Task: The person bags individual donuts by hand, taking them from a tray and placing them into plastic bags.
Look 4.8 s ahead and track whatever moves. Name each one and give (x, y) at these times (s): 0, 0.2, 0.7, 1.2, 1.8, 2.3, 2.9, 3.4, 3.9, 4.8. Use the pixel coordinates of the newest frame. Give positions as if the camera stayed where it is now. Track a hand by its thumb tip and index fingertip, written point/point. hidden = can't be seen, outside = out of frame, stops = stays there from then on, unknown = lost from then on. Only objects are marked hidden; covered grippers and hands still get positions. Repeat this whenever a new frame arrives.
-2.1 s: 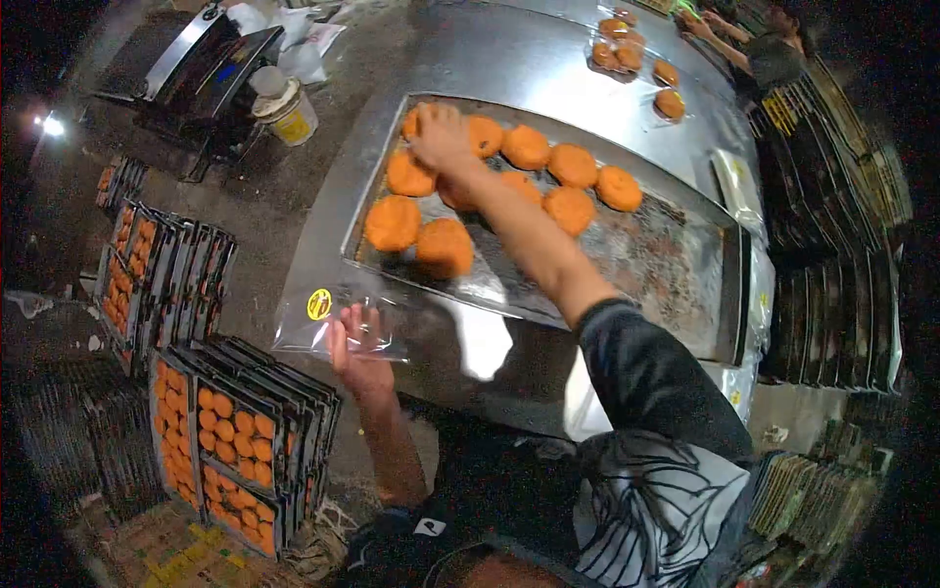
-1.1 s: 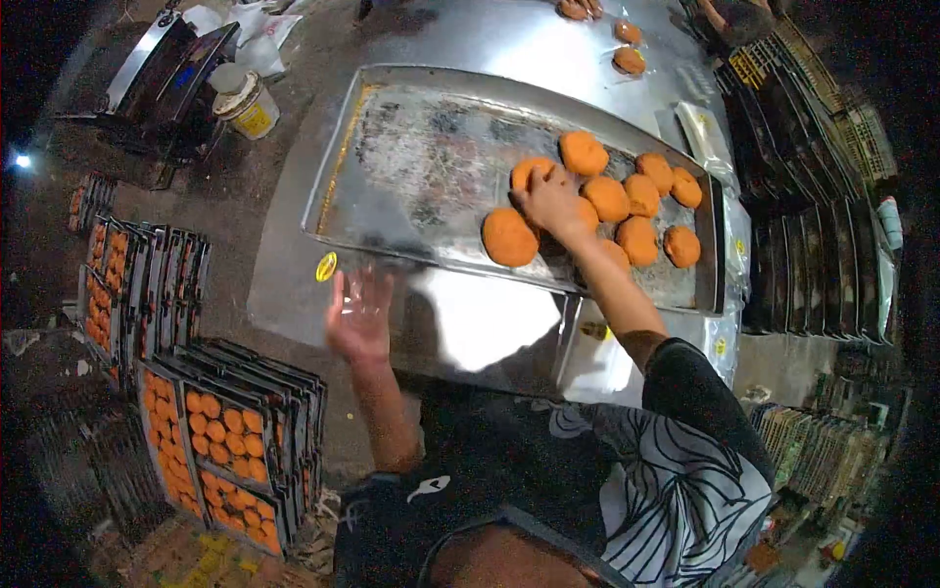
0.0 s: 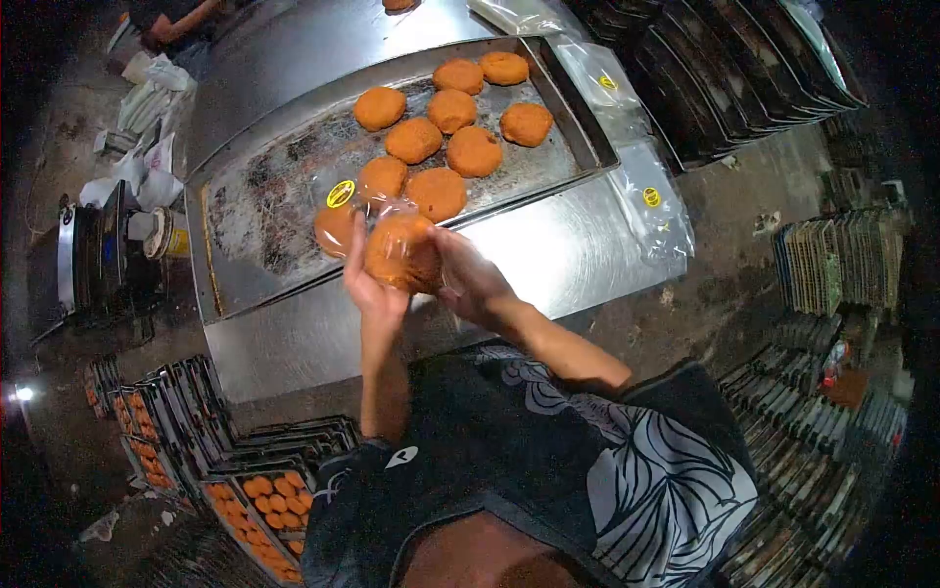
orange donut: (402, 251) (387, 244) (361, 241) hidden hidden hidden hidden hidden hidden hidden
orange donut: (336, 229) (336, 229) (336, 229) (336, 229) (336, 229) (324, 234) (361, 268) (419, 201) (419, 1) hidden
clear plastic bag with yellow sticker: (370, 223) (363, 227) (370, 245) hidden hidden hidden hidden hidden hidden hidden
clear plastic bag with yellow sticker: hidden hidden hidden (457, 280) (456, 280) (266, 333) (308, 243) (416, 190) (412, 1) hidden
clear plastic bag with yellow sticker: hidden hidden hidden hidden hidden hidden hidden hidden (488, 291) (305, 258)
left hand: (357, 236)/(375, 210) (381, 247)/(389, 221) (372, 260)/(393, 245) (460, 314)/(461, 306) (500, 301)/(496, 292) (254, 337)/(256, 322) (309, 285)/(312, 246) (477, 305)/(479, 298) (490, 297)/(491, 297) (302, 256)/(306, 236)
right hand: (427, 296)/(427, 227) (421, 275)/(415, 223) (396, 269)/(406, 220) (455, 299)/(451, 286) (502, 292)/(492, 281) (316, 265)/(303, 232) (347, 266)/(381, 210) (391, 158)/(396, 146) (492, 316)/(497, 314) (468, 139)/(499, 134)

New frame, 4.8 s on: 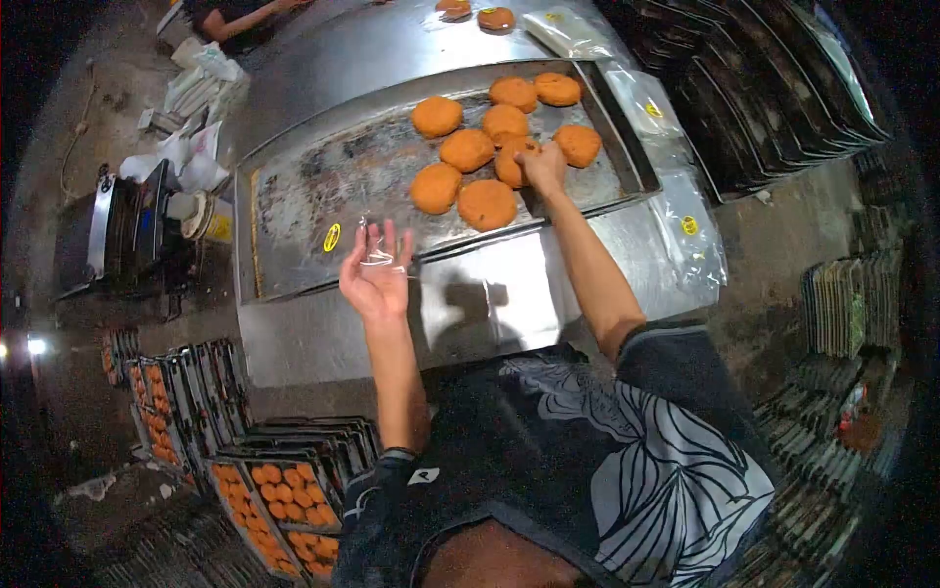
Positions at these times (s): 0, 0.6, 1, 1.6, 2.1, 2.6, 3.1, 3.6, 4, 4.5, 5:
orange donut: (514, 162) (476, 253) (456, 267) (517, 110) hidden hidden hidden hidden hidden hidden hidden
orange donut: (486, 204) (486, 204) (486, 204) (486, 204) (486, 204) (486, 204) (477, 206) (436, 278) (460, 264) hidden hidden
clear plastic bag with yellow sticker: (361, 247) (420, 218) (427, 236) (502, 113) hidden hidden hidden hidden hidden hidden hidden
clear plastic bag with yellow sticker: hidden hidden hidden hidden (512, 314) (507, 294) (361, 263) (393, 239) (460, 252) hidden hidden
clear plastic bag with yellow sticker: hidden hidden hidden hidden hidden hidden hidden hidden hidden (513, 298) (541, 202)
left hand: (359, 245)/(364, 227) (438, 239)/(437, 209) (428, 263)/(441, 237) (523, 339)/(522, 327) (518, 308)/(517, 308) (534, 305)/(532, 292) (346, 269)/(354, 258) (400, 282)/(396, 250) (491, 344)/(493, 324) (510, 319)/(512, 316) (532, 243)/(531, 229)
right hand: (522, 154)/(552, 152) (475, 250)/(521, 193) (462, 257)/(502, 212) (424, 134)/(431, 120) (519, 352)/(520, 345) (543, 294)/(530, 280) (480, 213)/(490, 188) (429, 280)/(460, 213) (449, 200)/(455, 189) (510, 339)/(513, 323) (588, 213)/(557, 195)

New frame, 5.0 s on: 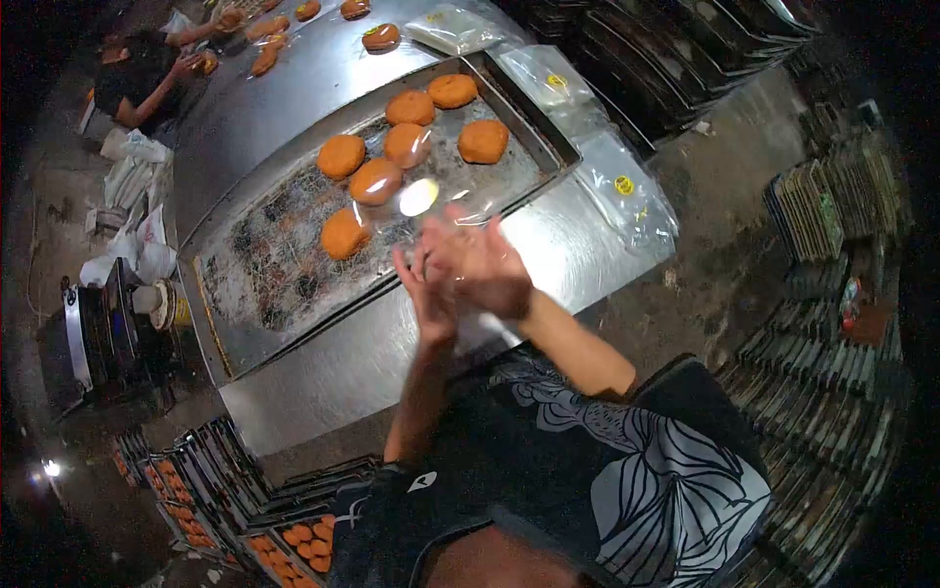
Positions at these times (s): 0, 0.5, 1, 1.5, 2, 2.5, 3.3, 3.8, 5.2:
orange donut: (482, 141) (477, 191) (426, 274) (412, 309) (396, 289) (386, 308) hidden hidden hidden
orange donut: (452, 91) (452, 91) (452, 91) (452, 91) (452, 91) (452, 91) (452, 91) (452, 91) (361, 289)
clear plastic bag with yellow sticker: (438, 223) (322, 303) (359, 263) (354, 272) (337, 268) (365, 296) hidden hidden hidden
clear plastic bag with yellow sticker: hidden hidden hidden hidden hidden hidden (468, 319) (440, 243) (341, 301)
left hand: (439, 267)/(436, 253) (313, 309)/(316, 288) (384, 279)/(367, 250) (381, 294)/(356, 265) (360, 295)/(351, 258) (376, 313)/(398, 282) (469, 328)/(473, 324) (440, 304)/(434, 286) (354, 320)/(368, 292)
right hand: (489, 218)/(454, 210) (477, 194)/(483, 163) (420, 287)/(438, 222) (406, 309)/(436, 247) (412, 331)/(411, 274) (414, 333)/(426, 278) (475, 344)/(477, 344) (484, 245)/(451, 236) (378, 324)/(386, 262)

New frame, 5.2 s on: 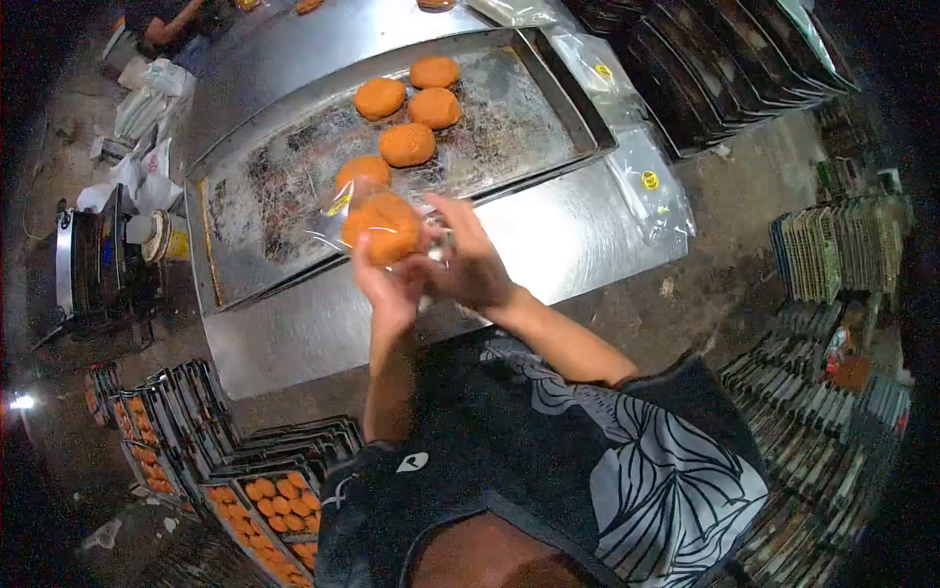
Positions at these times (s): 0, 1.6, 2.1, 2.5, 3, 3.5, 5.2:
orange donut: (363, 176) (350, 182) (326, 243) (413, 210) hidden hidden hidden
orange donut: (407, 144) (407, 144) (407, 144) (407, 144) (407, 144) (407, 144) outside
clear plastic bag with yellow sticker: hidden (293, 255) (292, 227) (422, 214) hidden hidden hidden
clear plastic bag with yellow sticker: hidden hidden hidden hidden (476, 262) (470, 222) outside
left hand: (381, 248)/(397, 225) (288, 256)/(295, 240) (291, 251)/(306, 220) (448, 265)/(452, 251) (481, 276)/(484, 275) (505, 252)/(501, 243) (491, 304)/(492, 284)
right hand: (413, 250)/(435, 187) (367, 214)/(347, 188) (342, 263)/(327, 209) (442, 200)/(451, 173) (498, 315)/(489, 297) (523, 205)/(495, 198) (436, 91)/(438, 74)

